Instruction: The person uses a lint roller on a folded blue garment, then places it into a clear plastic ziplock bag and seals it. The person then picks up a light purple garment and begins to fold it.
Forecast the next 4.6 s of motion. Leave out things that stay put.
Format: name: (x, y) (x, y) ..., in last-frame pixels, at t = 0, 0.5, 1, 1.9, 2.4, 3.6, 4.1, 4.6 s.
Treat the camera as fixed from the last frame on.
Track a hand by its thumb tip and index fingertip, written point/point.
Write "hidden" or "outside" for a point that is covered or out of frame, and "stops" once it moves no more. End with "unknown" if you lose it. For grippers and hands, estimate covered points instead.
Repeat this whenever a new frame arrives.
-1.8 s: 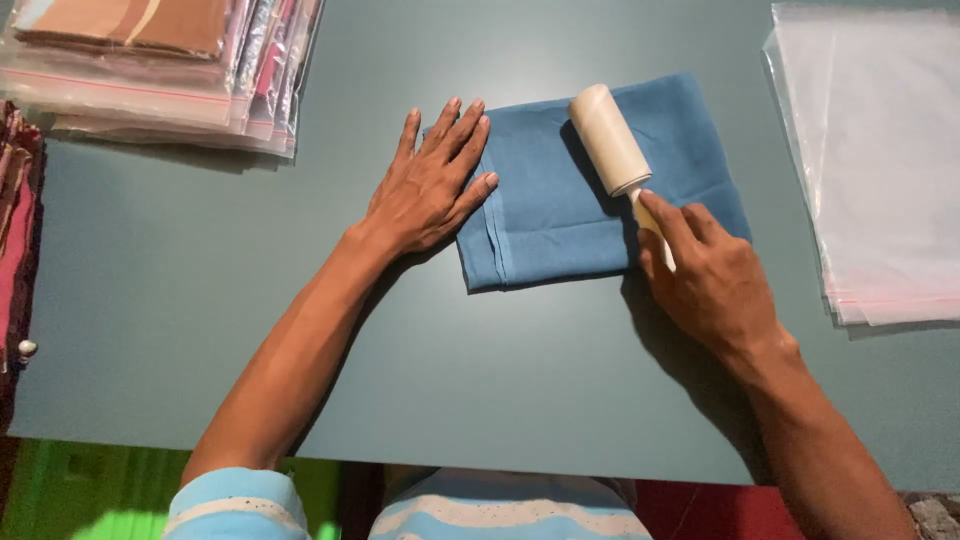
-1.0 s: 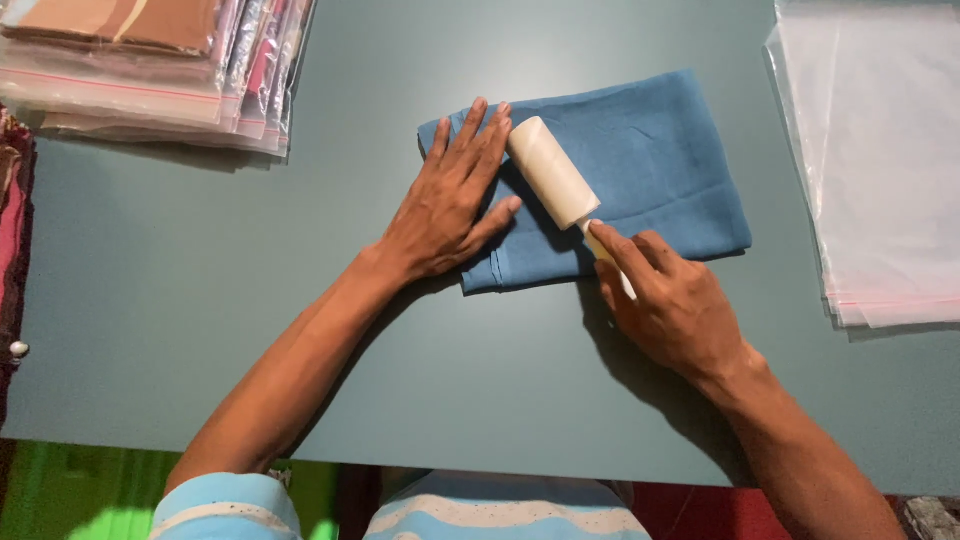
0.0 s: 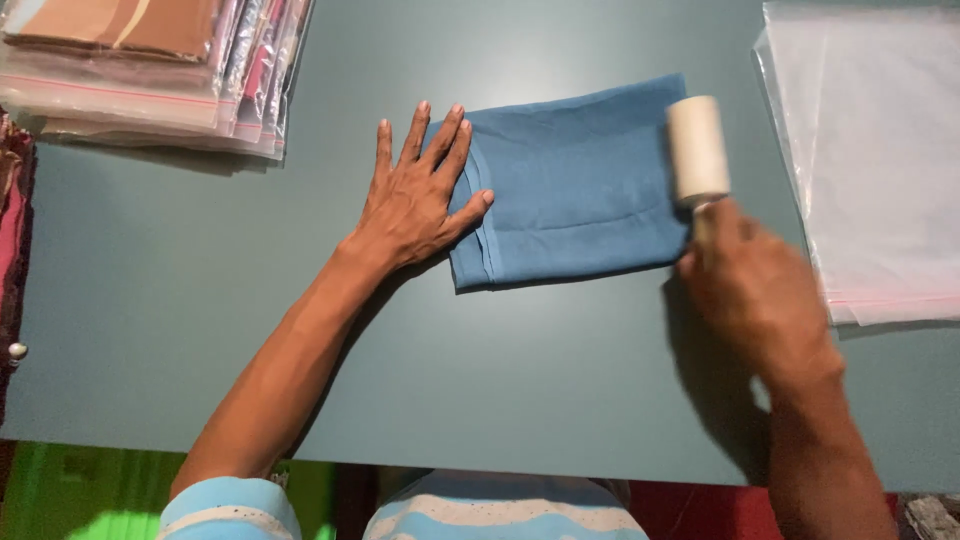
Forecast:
cream lint roller: (701, 174) (500, 267) (522, 240) (563, 194) (720, 134) (751, 219) (701, 224) (678, 137)
left hand: (488, 195)/(467, 122) (458, 170)/(476, 133) (440, 142)/(454, 108) (487, 193)/(474, 126) (497, 197)/(474, 124) (497, 203)/(474, 124) (496, 195)/(470, 125) (504, 141)/(465, 127)
right hand: (694, 251)/(715, 225) (555, 332)/(529, 298) (574, 313)/(559, 268) (601, 272)/(590, 230) (725, 219)/(738, 177) (733, 297)/(755, 258) (708, 316)/(720, 261) (712, 216)/(720, 188)

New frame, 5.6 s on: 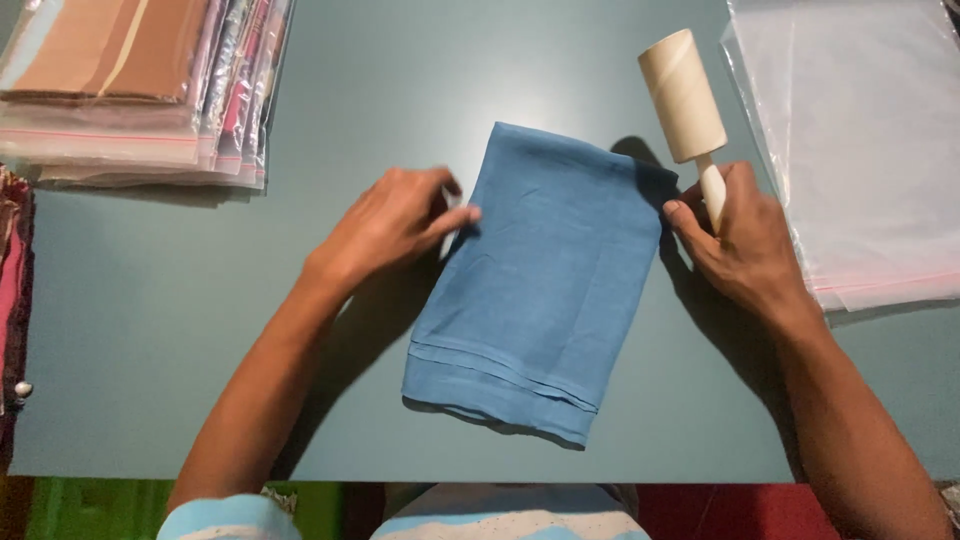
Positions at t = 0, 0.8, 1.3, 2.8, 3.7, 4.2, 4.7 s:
cream lint roller: (690, 125) (680, 128) (691, 113) (591, 172) (633, 120) (594, 170) (562, 178)
folded blue garment: (537, 282) (543, 284) (537, 286) (521, 184) (515, 192) (531, 236) (533, 237)
left hand: (481, 217)/(453, 202) (541, 184)/(521, 139) (538, 196)/(547, 171) (538, 346)/(565, 258) (528, 281)/(523, 293) (502, 284)/(498, 204) (505, 173)/(502, 112)
right hand: (674, 207)/(709, 197) (660, 216)/(692, 187) (659, 227)/(680, 200) (646, 219)/(630, 187) (668, 184)/(666, 167) (631, 228)/(636, 201) (594, 242)/(588, 206)

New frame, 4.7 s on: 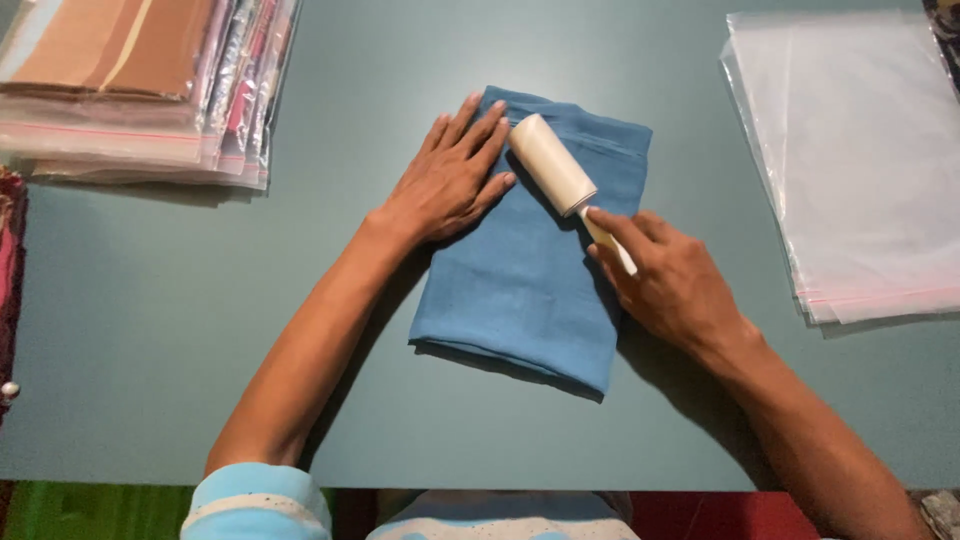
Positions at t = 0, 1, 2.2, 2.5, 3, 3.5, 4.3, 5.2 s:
cream lint roller: (567, 186) (596, 157) (579, 220) (550, 277) (648, 151) (682, 154) (574, 196) (606, 195)
left hand: (510, 179)/(508, 119) (468, 156)/(485, 114) (472, 166)/(493, 125) (470, 167)/(491, 126) (469, 167)/(490, 119) (468, 169)/(490, 123) (470, 166)/(486, 122) (474, 182)/(477, 128)
right hand: (597, 250)/(592, 214) (626, 239)/(629, 199) (638, 276)/(621, 246) (624, 321)/(597, 296) (658, 223)/(668, 197) (687, 216)/(703, 202) (612, 264)/(609, 220) (653, 268)/(647, 232)

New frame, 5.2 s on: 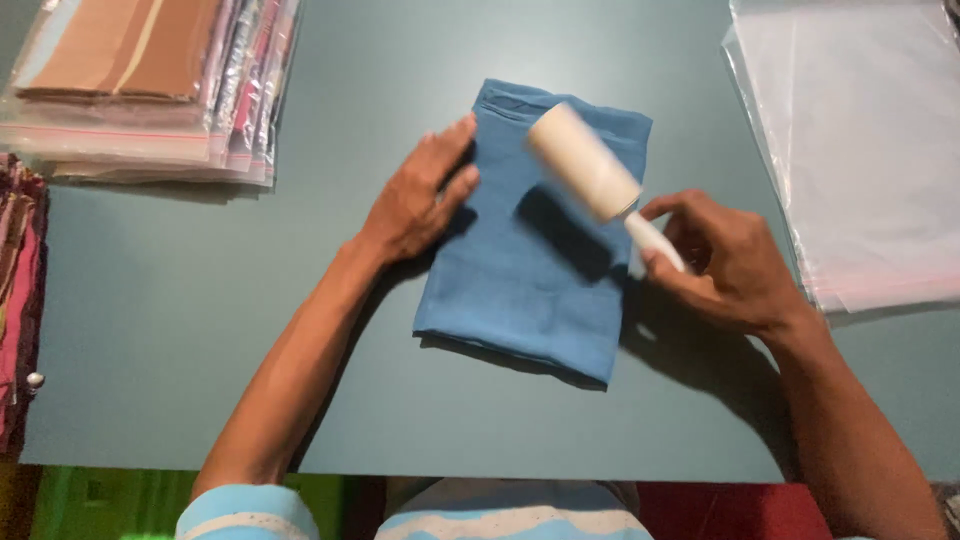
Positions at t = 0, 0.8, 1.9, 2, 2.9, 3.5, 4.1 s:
cream lint roller: (603, 185) (737, 144) (688, 150) (688, 150) (741, 116) (787, 115) (701, 147)
folded blue garment: (535, 234) (523, 265) (522, 274) stops
clear plastic ziplock bag: (850, 152) (850, 152) (850, 152) (850, 152) (850, 152) (840, 145) (690, 240)
left hand: (472, 176)/(474, 123) (511, 304)/(506, 220) (544, 391)/(566, 300) (544, 391)/(566, 300) (544, 393)/(567, 300) (545, 393)/(568, 300) (536, 293)/(538, 219)
right hand: (652, 256)/(645, 220) (724, 202)/(766, 175) (707, 200)/(746, 181) (711, 199)/(751, 176) (744, 180)/(758, 164) (776, 188)/(829, 189) (674, 270)/(657, 246)

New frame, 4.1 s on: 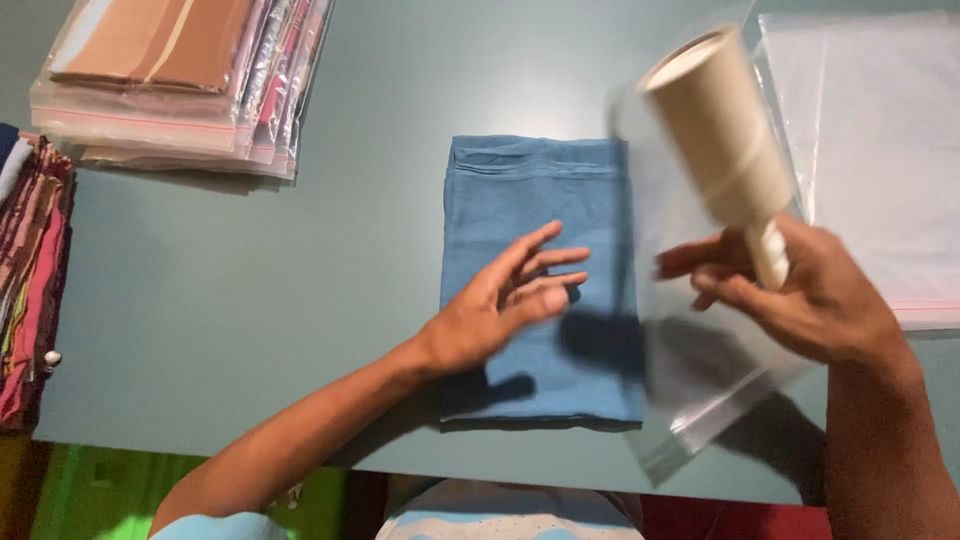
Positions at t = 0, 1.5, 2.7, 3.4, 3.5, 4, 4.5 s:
cream lint roller: (734, 162) (860, 155) stops
clear plastic ziplock bag: (720, 255) (567, 184) (597, 118) (570, 78) (553, 72) (525, 44) (509, 51)
left hand: (557, 299)/(560, 225) (552, 290)/(549, 259) (525, 199)/(555, 184) (454, 124)/(470, 139) (417, 122)/(464, 106) (432, 131)/(458, 104) (444, 138)/(457, 83)
right hand: (696, 284)/(679, 259) (679, 322)/(662, 273) (601, 256)/(587, 221) (691, 194)/(665, 192) (664, 190)/(663, 196) (591, 205)/(610, 181) (604, 203)/(608, 185)

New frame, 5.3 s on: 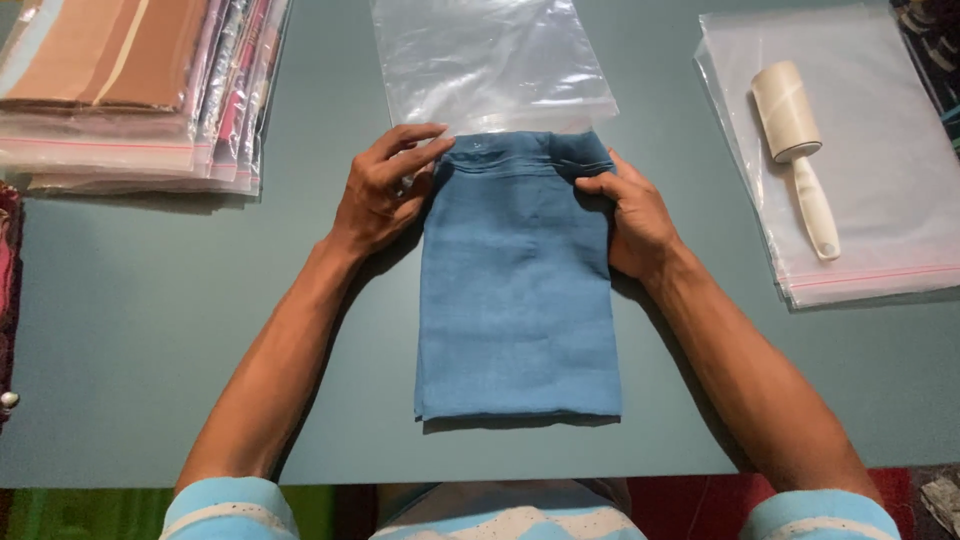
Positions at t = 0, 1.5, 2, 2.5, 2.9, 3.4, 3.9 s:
clear plastic ziplock bag: (492, 63) (537, 87) (517, 84) (539, 94) (493, 94) (496, 93) (507, 96)
left hand: (431, 168)/(457, 140) (492, 209)/(507, 194) (445, 171)/(451, 160) (461, 175)/(466, 168) (457, 200)/(456, 201) (461, 180)/(471, 157) (471, 168)/(481, 164)
right hand: (577, 181)/(570, 149) (571, 172)/(605, 140) (597, 181)/(605, 161) (640, 184)/(641, 175) (621, 175)/(625, 159) (575, 205)/(595, 195) (600, 196)/(611, 156)

